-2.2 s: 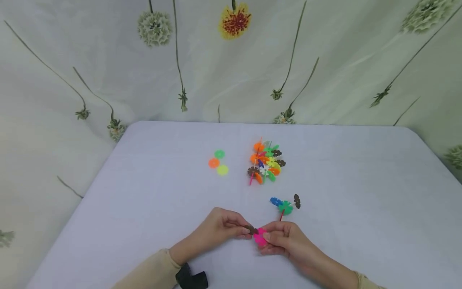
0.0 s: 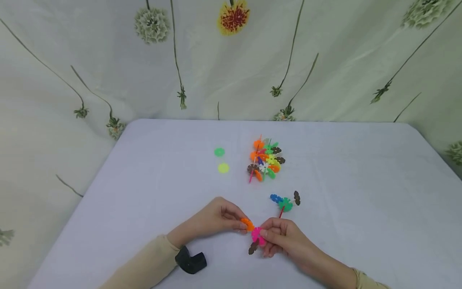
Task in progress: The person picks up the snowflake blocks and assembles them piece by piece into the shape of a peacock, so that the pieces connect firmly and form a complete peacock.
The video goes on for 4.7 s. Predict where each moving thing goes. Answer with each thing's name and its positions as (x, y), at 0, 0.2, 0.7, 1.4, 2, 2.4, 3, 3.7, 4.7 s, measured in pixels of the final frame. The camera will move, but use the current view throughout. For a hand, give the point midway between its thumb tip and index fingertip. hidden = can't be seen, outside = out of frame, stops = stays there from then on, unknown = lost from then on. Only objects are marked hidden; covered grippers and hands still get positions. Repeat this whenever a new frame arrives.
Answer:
pink snowflake block: (258, 236) (259, 236) (260, 235) (257, 229) (257, 232) (255, 235) (256, 238) (256, 243) (254, 248)
brown snowflake block: (253, 248) (253, 248) (255, 247) (263, 241) (264, 242) (263, 246) (265, 249) stops
orange snowflake block: (248, 224) (248, 225) (251, 227) (247, 235) (248, 240) (246, 244) (249, 249) (250, 256) (249, 259)
yellow snowflake block: (224, 169) (224, 169) (224, 169) (224, 169) (223, 167) (251, 216) (255, 222) (255, 226) (256, 237)
left hand: (238, 226) (238, 228) (241, 230) (215, 181) (215, 169) (244, 210) (247, 216) (247, 220) (248, 231)

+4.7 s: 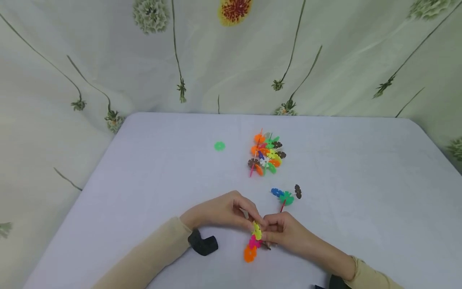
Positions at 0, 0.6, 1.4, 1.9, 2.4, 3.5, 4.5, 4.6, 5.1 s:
pink snowflake block: (254, 242) (253, 241) (256, 251) (252, 257) (249, 253) (253, 241) (254, 216) (254, 215) (252, 223)
brown snowflake block: (266, 246) (265, 244) (262, 249) (260, 252) (259, 249) hidden (259, 231) (259, 231) (250, 232)
orange snowflake block: (250, 254) (249, 252) (258, 261) (251, 271) (243, 262) (246, 243) (250, 219) (250, 218) hidden
yellow snowflake block: (257, 231) (255, 232) (252, 242) (247, 253) (248, 250) (255, 240) (259, 213) stops
green snowflake block: (219, 146) (219, 146) (219, 146) (220, 146) (218, 146) (217, 158) (243, 215) (243, 213) (240, 213)
left hand: (249, 226) (242, 225) (215, 160) (207, 143) (210, 147) (208, 160) (233, 211) stops
right hand: (249, 236) (249, 230) (248, 242) (242, 251) (239, 253) (244, 238) (244, 218) stops

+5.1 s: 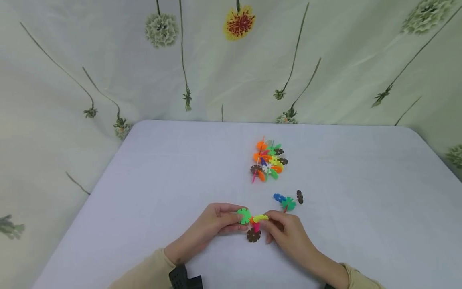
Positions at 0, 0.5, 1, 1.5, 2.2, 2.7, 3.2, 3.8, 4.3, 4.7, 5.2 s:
pink snowflake block: (256, 226) (256, 227) (256, 228) (257, 227) (262, 233) (262, 230) (262, 232) (263, 231) (265, 229) stops
brown snowflake block: (253, 235) (253, 235) (253, 235) (254, 235) (260, 241) (259, 239) (259, 240) (261, 240) (260, 237) (262, 235) (264, 235)
yellow snowflake block: (261, 218) (259, 218) (259, 219) (259, 219) (266, 224) (267, 220) (266, 222) (268, 220) (271, 218) stops
green snowflake block: (244, 216) (245, 216) (247, 217) (249, 218) (255, 223) (256, 220) (256, 222) (258, 220) (259, 217) stops
large multicolored snowflake block assembly: (268, 161) (268, 161) (268, 161) (268, 161) (268, 161) (270, 162) (261, 160) (230, 208) (237, 225) (242, 221) (244, 220)
left hand: (236, 213) (237, 212) (239, 214) (241, 214) (232, 169) (248, 157) (239, 157) (222, 194) (233, 212) (236, 210) (236, 210)
right hand: (249, 224) (249, 223) (250, 224) (251, 226) (258, 225) (258, 222) (257, 223) (259, 222) (262, 221) stops

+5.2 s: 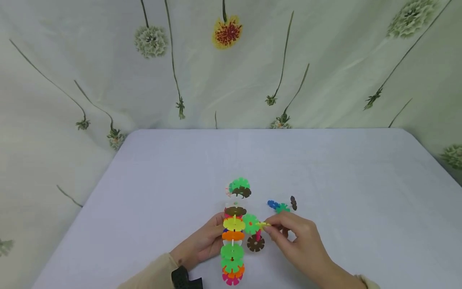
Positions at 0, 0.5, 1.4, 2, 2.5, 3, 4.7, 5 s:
brown snowflake block: (256, 243) (257, 244) hidden hidden (263, 250) (263, 247) hidden hidden
yellow snowflake block: (263, 225) (262, 225) (273, 240) (272, 233) (271, 230) (271, 231) (292, 247) (292, 247)
green snowflake block: (250, 224) (252, 225) (258, 230) (261, 233) (259, 230) (260, 232) (282, 247) (282, 248)
large multicolored snowflake block assembly: (235, 228) (238, 229) (253, 233) (249, 236) (247, 235) (249, 237) (271, 247) (272, 246)
small blue, green and brown snowflake block assembly: (282, 207) (282, 207) (282, 207) (282, 207) (282, 207) (282, 207) (282, 207) (256, 208)
left hand: (229, 218) (228, 220) (236, 228) stops
right hand: (254, 229) (254, 229) (246, 236) (249, 233) (248, 231) (248, 234) (268, 245) (270, 244)

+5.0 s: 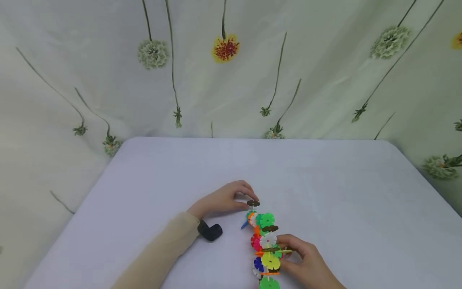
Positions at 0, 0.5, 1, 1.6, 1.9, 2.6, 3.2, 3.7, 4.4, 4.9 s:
brown snowflake block: hidden hidden (274, 254) (273, 252) (272, 252) (271, 251) (271, 251) (268, 251) (267, 249) (266, 248)
yellow snowflake block: (286, 251) (288, 247) (286, 237) (283, 235) (282, 235) (280, 235) (279, 235) (277, 234) (274, 231) (273, 231)
green snowflake block: (276, 253) (279, 248) (276, 238) (273, 236) (272, 236) (271, 236) (270, 235) (266, 235) (265, 232) hidden
large multicolored snowflake block assembly: (266, 250) (269, 248) (267, 242) (263, 240) (262, 241) (261, 239) (260, 239) (255, 239) stops
small blue, green and brown snowflake block assembly: (251, 214) (238, 216) (237, 242) (238, 242) (238, 243) (238, 240) (239, 239) (235, 239) stops
left hand: (243, 203) (220, 210) (226, 235) (227, 239) (229, 240) (230, 236) (229, 234) (236, 236) (234, 231) (235, 232)
right hand: (264, 249) (266, 246) (263, 238) (260, 234) (259, 235) (259, 236) (257, 235) (253, 235) stops

